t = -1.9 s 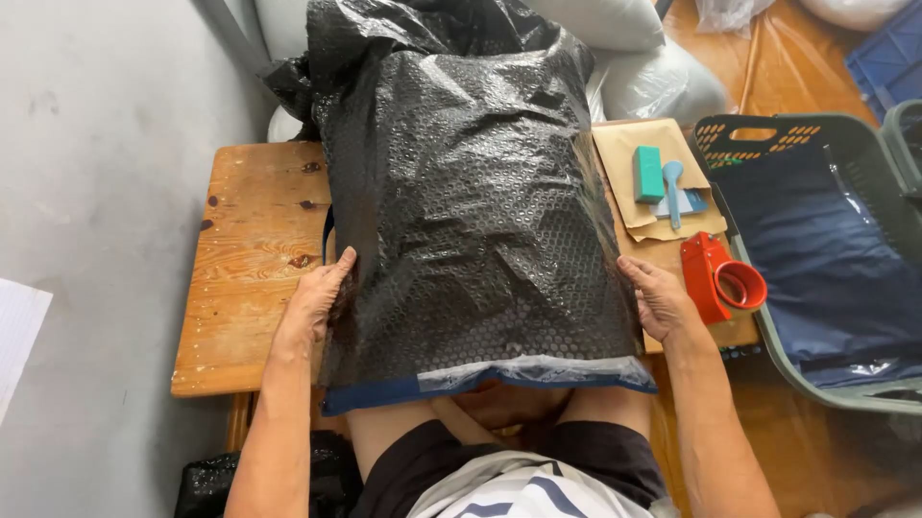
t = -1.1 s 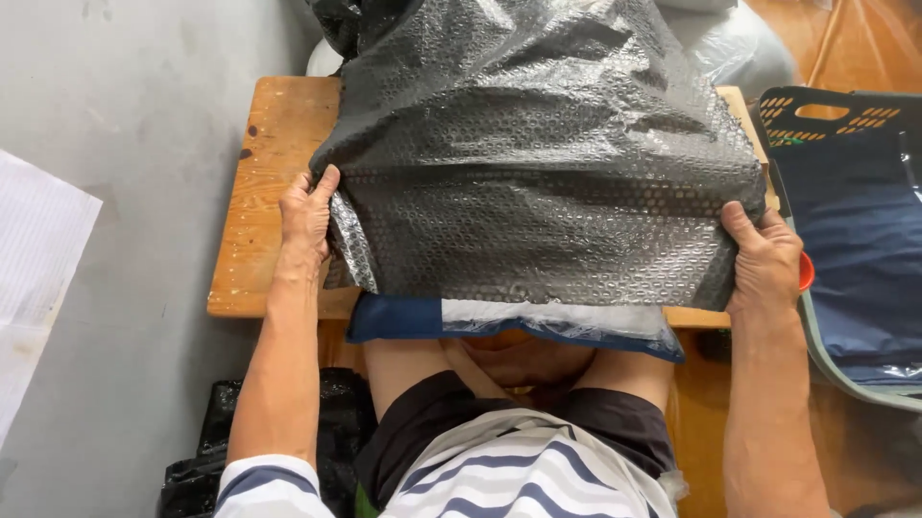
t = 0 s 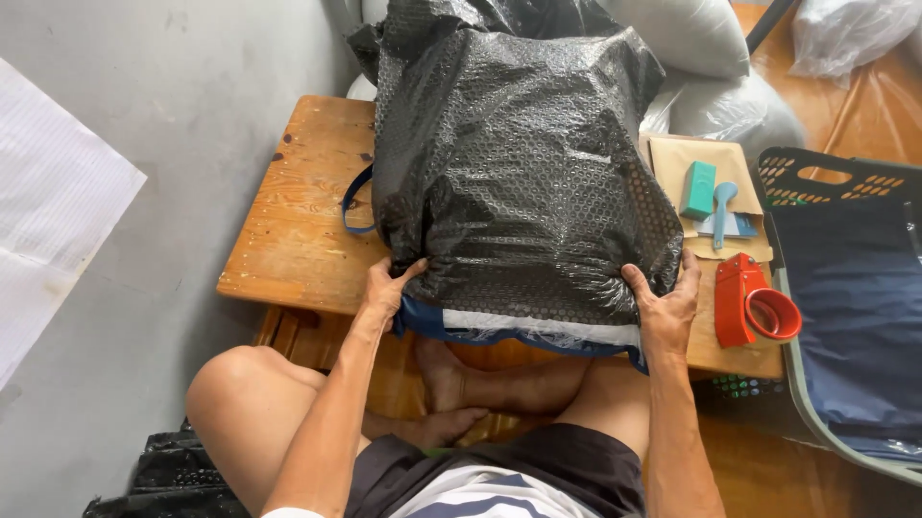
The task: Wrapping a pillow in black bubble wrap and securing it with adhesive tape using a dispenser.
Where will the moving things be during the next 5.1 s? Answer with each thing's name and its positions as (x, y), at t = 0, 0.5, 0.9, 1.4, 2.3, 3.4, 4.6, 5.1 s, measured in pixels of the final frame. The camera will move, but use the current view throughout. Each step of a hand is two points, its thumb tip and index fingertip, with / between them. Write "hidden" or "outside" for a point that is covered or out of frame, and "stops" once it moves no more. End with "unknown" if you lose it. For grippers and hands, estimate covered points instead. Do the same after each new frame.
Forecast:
black bubble wrap sheet: (519, 165) (522, 168) (523, 173) (518, 149) (520, 124) (527, 119) (510, 153) (515, 162)
left hand: (430, 258)/(414, 260) (430, 251)/(413, 257) (431, 250)/(412, 255) (406, 261)/(376, 255) outside outside (380, 80)/(364, 97) (377, 182)/(370, 189)
right hand: (628, 261)/(687, 246) (630, 264)/(677, 255) (627, 265)/(676, 256) (623, 262)/(678, 240) (678, 47)/(670, 87) (662, 25)/(685, 30) (647, 64)/(672, 82) (658, 213)/(655, 208)

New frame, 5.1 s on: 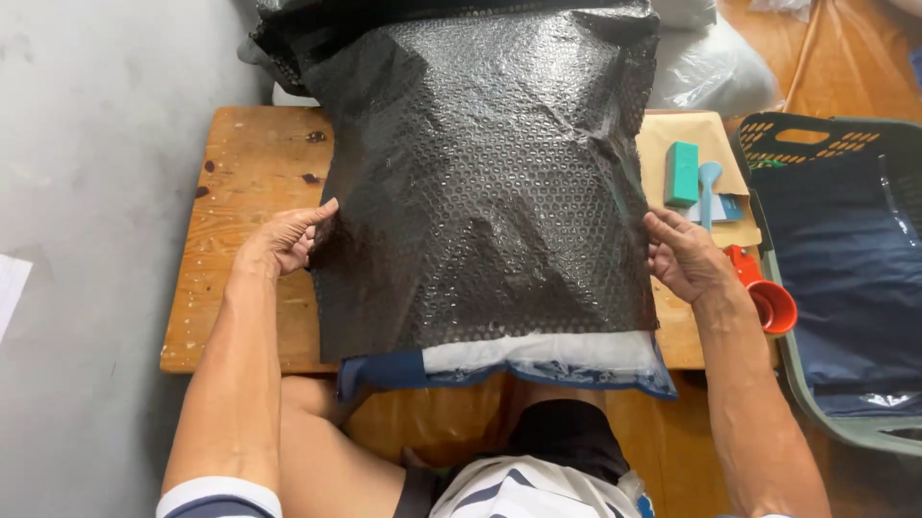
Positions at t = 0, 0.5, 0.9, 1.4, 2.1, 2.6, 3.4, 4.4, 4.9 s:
black bubble wrap sheet: (483, 173) (494, 178) (484, 179) (498, 159) (496, 161) (501, 171) (511, 193) (491, 170) (470, 142)
left hand: (325, 211)/(319, 216) (327, 214)/(313, 208) (318, 212)/(295, 206) (529, 258)/(507, 181) (535, 261)/(513, 177) (529, 260)/(512, 176) (537, 256)/(518, 173) (528, 274)/(512, 185) (528, 269)/(515, 181)
right hand: (648, 220)/(642, 210) (672, 264)/(693, 246) (657, 265)/(668, 247) (651, 271)/(662, 257) (667, 284)/(684, 277) (677, 290)/(693, 281) (662, 273)/(667, 269) (457, 86)/(468, 60) (521, 11)/(556, 33)

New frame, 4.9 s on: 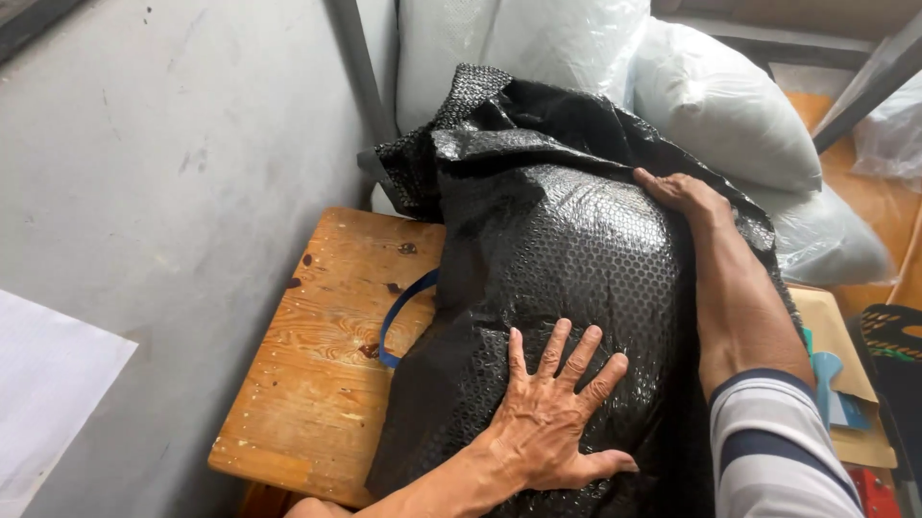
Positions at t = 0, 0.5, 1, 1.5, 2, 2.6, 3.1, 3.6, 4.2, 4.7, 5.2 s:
black bubble wrap sheet: (569, 288) (575, 277) (579, 270) (577, 273) (541, 266) (564, 280) (579, 292) (580, 338) (575, 369) (571, 333) (619, 346)
left hand: (634, 465)/(626, 357) (627, 467)/(623, 356) (625, 459)/(619, 351) (628, 463)/(621, 354) (611, 455)/(609, 351) (623, 457)/(614, 349) (631, 462)/(622, 351) (618, 438)/(603, 340) (436, 360)/(420, 356) (401, 362)/(387, 334) (621, 472)/(623, 385)
right hand: (633, 169)/(662, 186) (625, 157)/(631, 161) (664, 136)/(686, 140) (545, 172)/(569, 157) (509, 155)/(510, 160) (597, 169)/(631, 180) (697, 176)/(716, 164) (598, 345)/(612, 292) (553, 514)/(596, 432) (548, 509)/(600, 427) (661, 454)/(696, 405)

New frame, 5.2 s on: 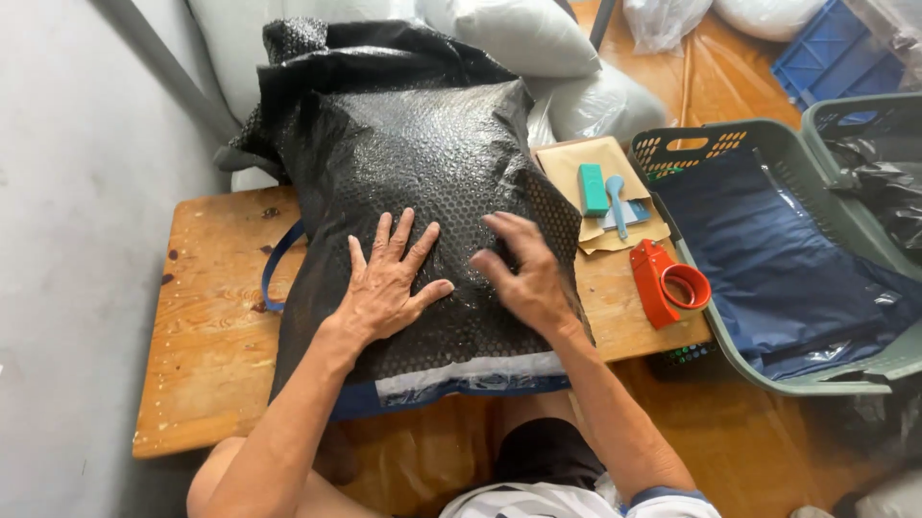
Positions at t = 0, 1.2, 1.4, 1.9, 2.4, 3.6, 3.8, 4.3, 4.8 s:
left hand: (451, 284)/(438, 227) (446, 366)/(447, 333) (433, 353)/(434, 345) (421, 364)/(391, 296) (294, 288)/(301, 318) (273, 287)/(271, 286) (275, 287)/(273, 286) (293, 264)/(283, 285) (298, 261)/(295, 272)
right hand: (472, 260)/(484, 217) (566, 296)/(561, 287) (572, 294)/(567, 287) (594, 280)/(583, 271) (589, 276)/(571, 264) (611, 252)/(606, 239) (606, 258)/(600, 250) (595, 140)/(592, 155) (542, 89)/(557, 104)

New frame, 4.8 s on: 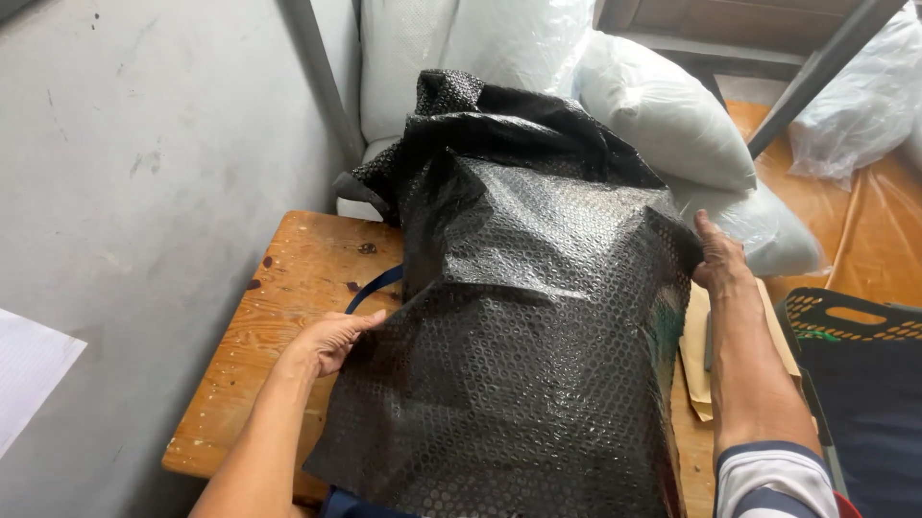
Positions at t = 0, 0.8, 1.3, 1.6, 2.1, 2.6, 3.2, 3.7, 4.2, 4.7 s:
black bubble wrap sheet: (519, 295) (515, 307) (514, 313) (511, 318) (528, 354) (548, 341) (542, 353) (537, 371) (552, 368) (556, 370)
left hand: (381, 316)/(373, 322) (382, 315)/(369, 316) (378, 310)/(366, 311) (376, 306)/(364, 307) (444, 327)/(432, 281) (526, 444)/(536, 372) (529, 452)/(537, 373) (526, 490)/(540, 378) outside/(609, 448) outside/(602, 446)
right hand: (697, 213)/(706, 230) (579, 230)/(588, 210) (498, 354)/(529, 296) (476, 434)/(514, 355) (444, 485)/(482, 408) (636, 470)/(651, 421) (544, 506)/(598, 441) outside/(570, 457) (760, 492)/(804, 491) outside

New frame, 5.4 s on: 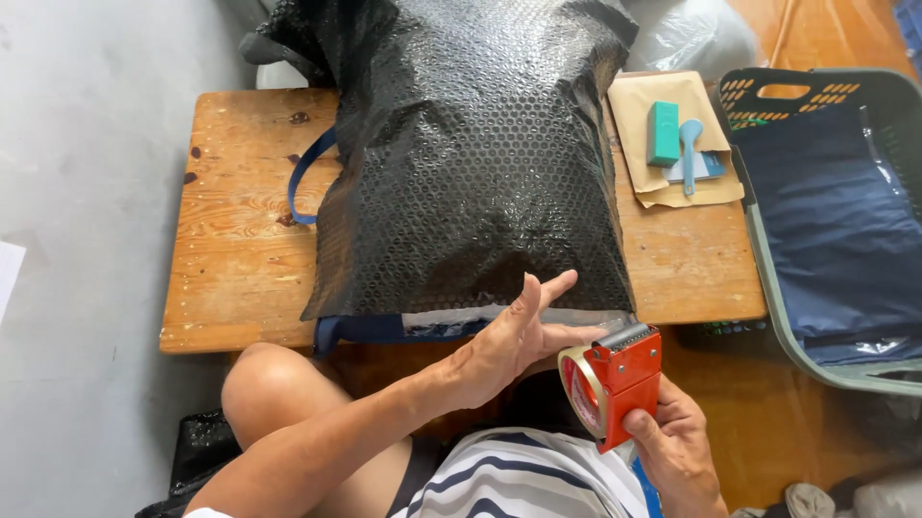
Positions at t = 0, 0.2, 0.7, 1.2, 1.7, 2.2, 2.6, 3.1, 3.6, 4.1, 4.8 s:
red tape dispenser with tape roll: (617, 386) (599, 374) (594, 378) (602, 377) (596, 387) (618, 386) (606, 375) (591, 372) (618, 390) (598, 372) (624, 389)
left hand: (524, 279)/(571, 273) (522, 278)/(563, 268) (540, 277)/(561, 268) (550, 292)/(553, 264) (548, 293)/(558, 267) (559, 306)/(566, 282) (586, 359)/(576, 300) (556, 369)/(575, 304) (575, 402)/(595, 324) (571, 380)/(576, 287) (583, 358)/(591, 319)
right hand: (637, 416)/(614, 366) (612, 401)/(595, 359) (604, 405)/(594, 364) (625, 407)/(600, 376) (626, 409)/(598, 385) (639, 397)/(621, 388) (648, 389)/(607, 389) (617, 401)/(585, 395) (636, 416)/(602, 378) (639, 393)/(604, 363) (674, 384)/(629, 414)

